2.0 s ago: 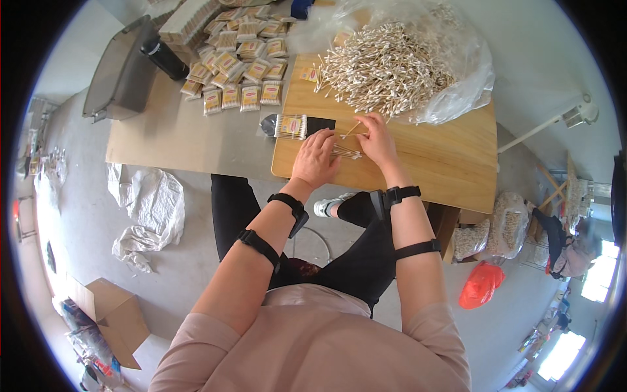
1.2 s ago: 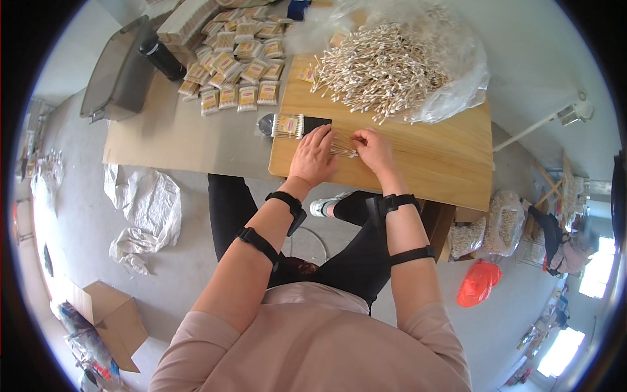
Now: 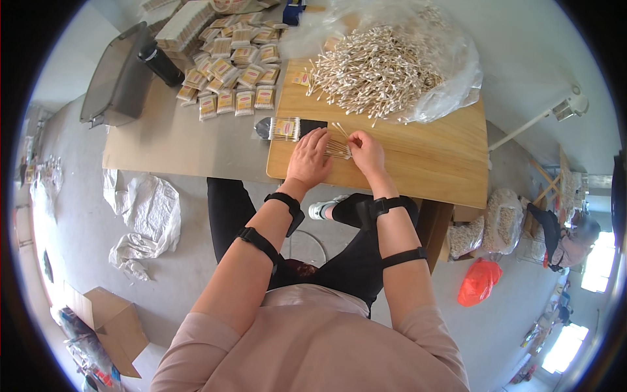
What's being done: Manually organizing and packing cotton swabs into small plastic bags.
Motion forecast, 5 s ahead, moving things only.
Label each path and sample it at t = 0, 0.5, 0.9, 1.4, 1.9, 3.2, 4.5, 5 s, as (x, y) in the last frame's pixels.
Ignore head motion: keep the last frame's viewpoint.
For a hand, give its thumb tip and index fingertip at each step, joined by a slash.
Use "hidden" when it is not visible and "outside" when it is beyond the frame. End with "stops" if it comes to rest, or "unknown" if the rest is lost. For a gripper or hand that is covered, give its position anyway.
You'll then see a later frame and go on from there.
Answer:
right hand: (351, 142)/(353, 139) (346, 142)/(349, 141) (348, 142)/(350, 142) (352, 133)/(355, 131) (347, 156)/(357, 137) (333, 150)/(338, 129) (351, 151)/(345, 149) (351, 152)/(345, 146)

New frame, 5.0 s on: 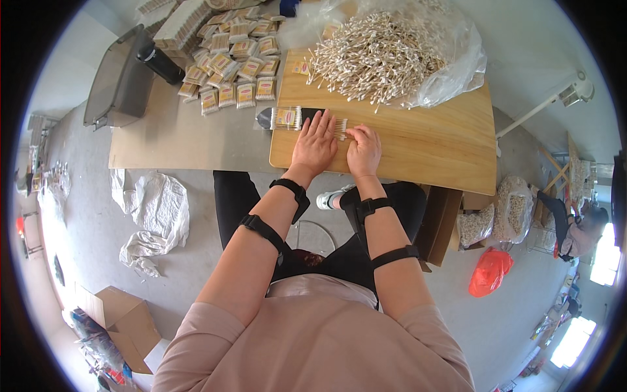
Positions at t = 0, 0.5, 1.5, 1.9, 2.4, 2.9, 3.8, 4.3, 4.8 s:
single wooden cotton swab: hidden hidden hidden (377, 106) (365, 119) (342, 121) hidden hidden hidden
right hand: (355, 140)/(348, 134) (354, 138)/(348, 130) (349, 136)/(348, 120) (367, 123)/(372, 109) (363, 140)/(368, 127) (352, 121)/(346, 118) (338, 136)/(344, 118) (337, 140)/(344, 119) (334, 142)/(342, 120)

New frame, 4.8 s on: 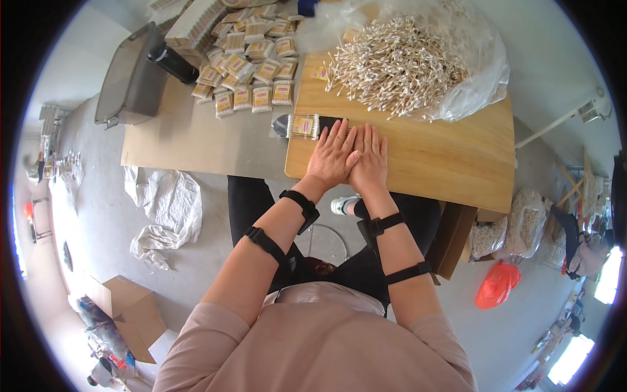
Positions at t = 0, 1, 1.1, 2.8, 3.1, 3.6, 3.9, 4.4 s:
bunch of wooden cotton swabs: (351, 135) (337, 130) (336, 130) (325, 128) (322, 127) (317, 128) (312, 127) hidden
left hand: (359, 154)/(353, 128) (305, 119)/(302, 100) (304, 119)/(302, 101) (271, 106)/(285, 95) (268, 106)/(288, 96) unknown
right hand: (352, 151)/(361, 129) (342, 143)/(351, 120) (342, 143)/(350, 120) (339, 115)/(337, 105) (337, 112)/(328, 105) (340, 109)/(329, 101) (332, 113)/(323, 105) (329, 135)/(333, 118)

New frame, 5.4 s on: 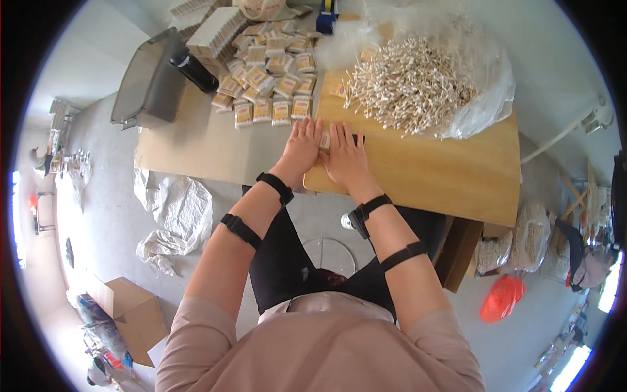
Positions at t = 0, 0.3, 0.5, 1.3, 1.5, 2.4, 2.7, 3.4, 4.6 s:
small clear plastic swab bag with yellow label: (323, 141) (328, 146) (330, 146) (318, 146) (318, 145) (303, 188) (355, 236) (360, 255) (361, 223)
left hand: (315, 146)/(319, 120) (317, 150)/(321, 126) (320, 149)/(324, 125) (310, 147)/(315, 122) (310, 144)/(315, 121) (312, 202)/(321, 180) (365, 252)/(368, 245) (365, 281)/(375, 269) (370, 238)/(382, 222)
right hand: (322, 154)/(336, 127) (324, 161)/(341, 134) (325, 161)/(343, 135) (314, 164)/(331, 139) (311, 162)/(327, 137) (305, 192)/(303, 185) (356, 232)/(362, 232) (378, 246)/(384, 241) (376, 199)/(376, 202)

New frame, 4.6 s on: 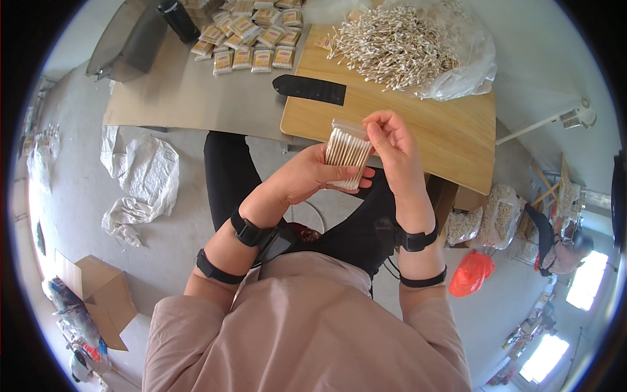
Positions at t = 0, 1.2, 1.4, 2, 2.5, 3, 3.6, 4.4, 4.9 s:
small clear plastic swab bag with yellow label: (347, 155) (348, 167) (348, 169) (345, 164) (348, 161) (343, 145) (333, 116) (330, 122) (333, 138)
left hand: (357, 170)/(368, 158) (357, 181)/(366, 171) (357, 184)/(366, 172) (354, 199)/(366, 170) (353, 193)/(362, 167) (344, 128)/(347, 134) (331, 104)/(340, 105) (325, 114)/(332, 114) (326, 118)/(331, 121)
right hand: (365, 128)/(363, 133) (361, 150)/(364, 150) (359, 152)/(363, 152) (355, 147)/(362, 150) (362, 142)/(369, 143) (351, 131)/(359, 130) (341, 107)/(343, 112) (334, 118)/(342, 120) (348, 123)/(351, 126)

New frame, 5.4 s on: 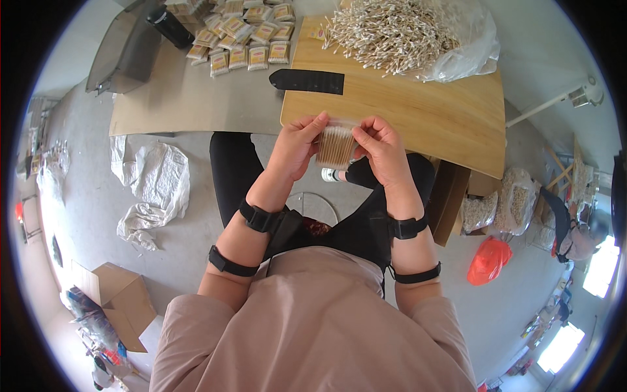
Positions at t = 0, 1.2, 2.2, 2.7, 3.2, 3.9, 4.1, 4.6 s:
small clear plastic swab bag with yellow label: (336, 144) (334, 145) (349, 139) (332, 104) (328, 97) (329, 101) stops
left hand: (320, 113)/(333, 122) (333, 120)/(332, 128) (337, 129)/(328, 130) (327, 97)/(334, 96) (322, 87)/(326, 94) (327, 89)/(330, 92) (331, 90)/(334, 94) (322, 85)/(328, 97)
right hand: (356, 127)/(356, 131) (348, 134)/(353, 134) (354, 122)/(356, 127) (330, 101)/(336, 107) (334, 89)/(337, 97) (331, 91)/(334, 99) (337, 90)/(334, 99) (340, 87)/(338, 96)

